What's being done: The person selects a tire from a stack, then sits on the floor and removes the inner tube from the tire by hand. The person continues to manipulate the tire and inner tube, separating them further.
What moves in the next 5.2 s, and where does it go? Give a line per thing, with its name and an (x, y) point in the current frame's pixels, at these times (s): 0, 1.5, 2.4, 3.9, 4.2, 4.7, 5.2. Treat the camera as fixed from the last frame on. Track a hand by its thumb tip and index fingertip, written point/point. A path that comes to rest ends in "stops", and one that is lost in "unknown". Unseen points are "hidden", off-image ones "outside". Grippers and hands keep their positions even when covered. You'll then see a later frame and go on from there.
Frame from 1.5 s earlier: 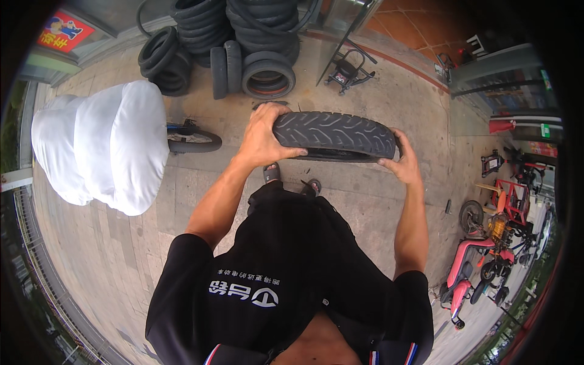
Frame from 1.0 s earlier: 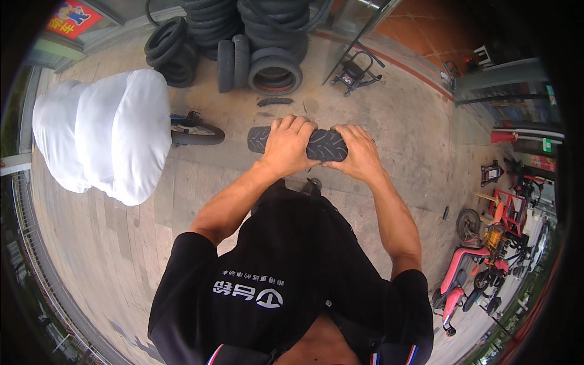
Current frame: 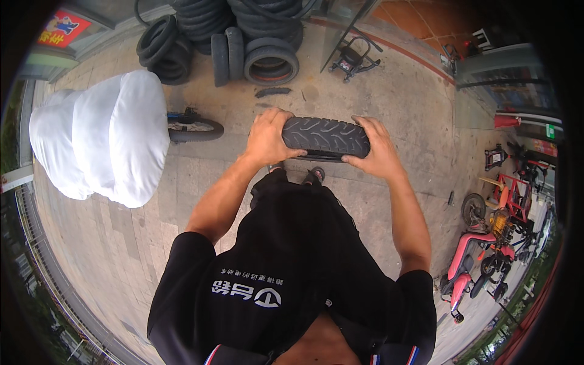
black tire with light-lined tread pattern: (325, 139) (276, 96) (273, 76) (270, 93) (278, 92) (287, 90) (286, 96)
worn gray tire with red inner rim: (271, 65) (271, 65) (271, 65) (269, 80) (288, 85) (297, 84) (294, 86)
left hand: (300, 150)/(293, 117) (241, 105)/(234, 106) (240, 119)/(229, 119) (276, 90)/(261, 91) (286, 93)/(269, 90) (293, 89)/(276, 85) (288, 93)/(274, 91)
right hand: (347, 157)/(356, 120) (286, 89)/(290, 74) (279, 65)/(278, 50) (278, 87)/(282, 75) (293, 87)/(294, 85) (300, 81)/(300, 84) (297, 84)/(298, 87)

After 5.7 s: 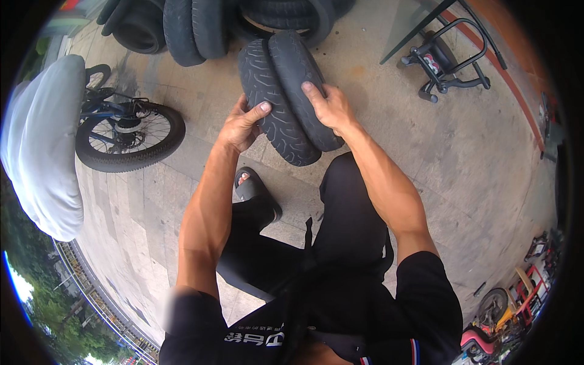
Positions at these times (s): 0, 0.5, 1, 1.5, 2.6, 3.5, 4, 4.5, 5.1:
black tire with light-lined tread pattern: (274, 105) (275, 102) (275, 104) (275, 105) (216, 146) (210, 130) (208, 143) (208, 150) (210, 150)
worn gray tire with red inner rim: (306, 89) (307, 93) (306, 93) (306, 93) (286, 42) (274, 42) stops
left hand: (268, 103)/(263, 89) (267, 102)/(265, 87) (270, 108)/(265, 90) (271, 108)/(270, 96) (195, 138)/(204, 136) (192, 120)/(203, 116) (185, 129)/(195, 123) (189, 130)/(198, 128) (190, 128)/(199, 129)
right hand: (302, 85)/(314, 91) (306, 83)/(312, 100) (303, 83)/(315, 95) (302, 82)/(315, 93) (293, 26)/outside (258, 145)/(266, 100) (250, 154)/(267, 110) (248, 161)/(264, 118) (250, 159)/(265, 116)

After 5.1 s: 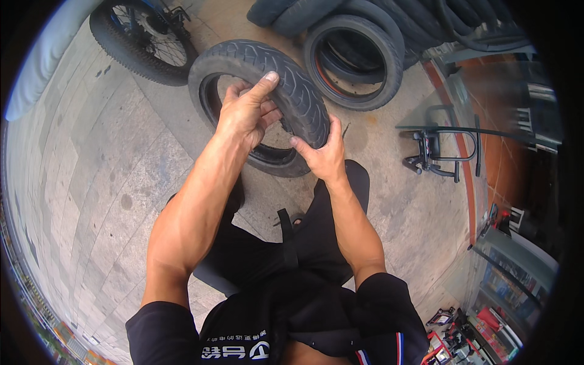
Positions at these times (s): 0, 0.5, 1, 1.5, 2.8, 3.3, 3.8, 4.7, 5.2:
black tire with light-lined tread pattern: (258, 108) (268, 110) (258, 112) (258, 123) (249, 119) (245, 119) (245, 119) (238, 124) (236, 126)
left hand: (275, 75)/(259, 81) (296, 79)/(289, 82) (258, 79)/(263, 84) (255, 87)/(258, 97) (253, 86)/(224, 93) (248, 87)/(221, 93) (244, 85)/(220, 91) (219, 95)/(211, 98) (210, 100)/(208, 104)
right hand: (291, 140)/(323, 113) (303, 145)/(332, 118) (284, 151)/(310, 122) (288, 145)/(284, 140) (262, 151)/(254, 145) (256, 151)/(251, 146) (254, 147)/(247, 144) (244, 148)/(238, 145) (232, 147)/(229, 148)

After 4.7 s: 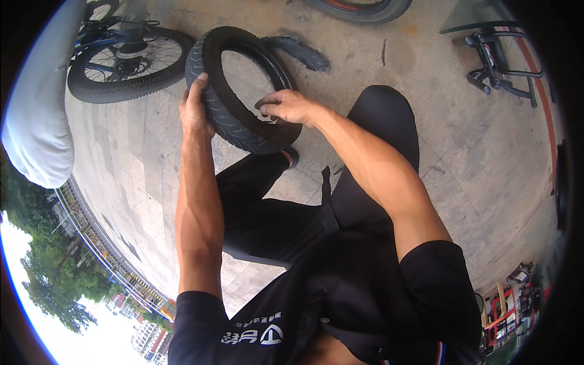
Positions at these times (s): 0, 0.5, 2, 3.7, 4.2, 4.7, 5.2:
black tire with light-lined tread pattern: (244, 89) (243, 92) (241, 95) (233, 124) (261, 129) (266, 127) (266, 125)
left hand: (203, 77)/(208, 79) (199, 85)/(207, 85) (199, 90)/(202, 92) (211, 151)/(199, 140) (232, 155)/(224, 135) (236, 151)/(228, 137) (237, 153)/(226, 138)
right hand: (260, 110)/(257, 108) (247, 115)/(247, 116) (243, 117)/(245, 121) (214, 148)/(218, 145) (237, 147)/(242, 146) (238, 149)/(245, 149) (243, 146)/(251, 143)

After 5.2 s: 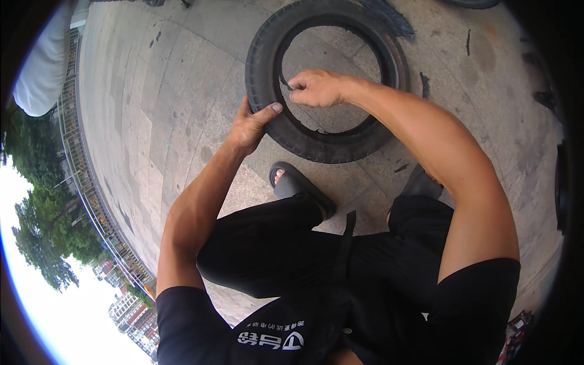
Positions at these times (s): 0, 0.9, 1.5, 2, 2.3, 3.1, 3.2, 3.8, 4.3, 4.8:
thin black rubber strip: (287, 85) (289, 85) (293, 87) (303, 96) (355, 121) stops
left hand: (280, 106)/(265, 89) (290, 110)/(272, 90) (296, 109)/(275, 88) (280, 96)/(276, 91) (287, 107)/(265, 82) (282, 96)/(263, 80) (282, 97)/(262, 79) (282, 99)/(258, 78) (280, 99)/(259, 82) (281, 100)/(260, 84)
right hand: (290, 100)/(300, 100) (287, 64)/(291, 70) (291, 61)/(296, 66) (297, 74)/(304, 76) (292, 51)/(296, 58) (294, 54)/(299, 59) (295, 50)/(299, 55) (292, 54)/(299, 59) (302, 37)/(306, 46) (302, 40)/(306, 47)

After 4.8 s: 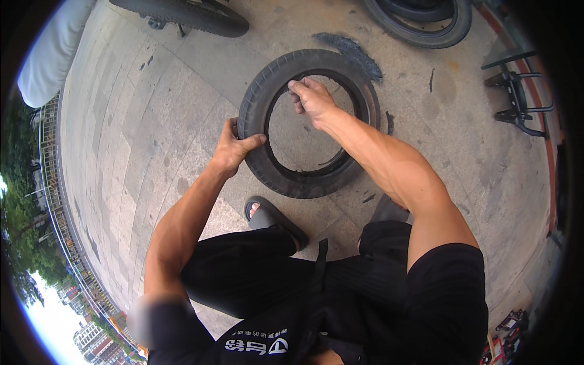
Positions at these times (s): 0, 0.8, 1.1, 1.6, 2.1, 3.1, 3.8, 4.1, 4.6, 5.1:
black tire with light-lined tread pattern: (308, 123) (308, 124) (307, 125) (318, 122) (318, 123) (323, 122) (316, 126) (324, 123) stops
left hand: (265, 137)/(245, 121) (266, 135)/(244, 121) (268, 126)/(245, 121) (291, 111)/(259, 107) (291, 107)/(255, 101) (300, 110)/(259, 103) (295, 110)/(259, 102) (299, 110)/(259, 100) (296, 108)/(258, 100) (293, 106)/(257, 101)
right hand: (287, 83)/(290, 90) (293, 77)/(294, 85) (329, 104)/(329, 100) (344, 76)/(352, 64) (351, 72)/(356, 67) (358, 81)/(371, 71) (373, 79)/(377, 76) (363, 88)/(375, 80) (365, 91)/(377, 88) (365, 93)/(375, 91)

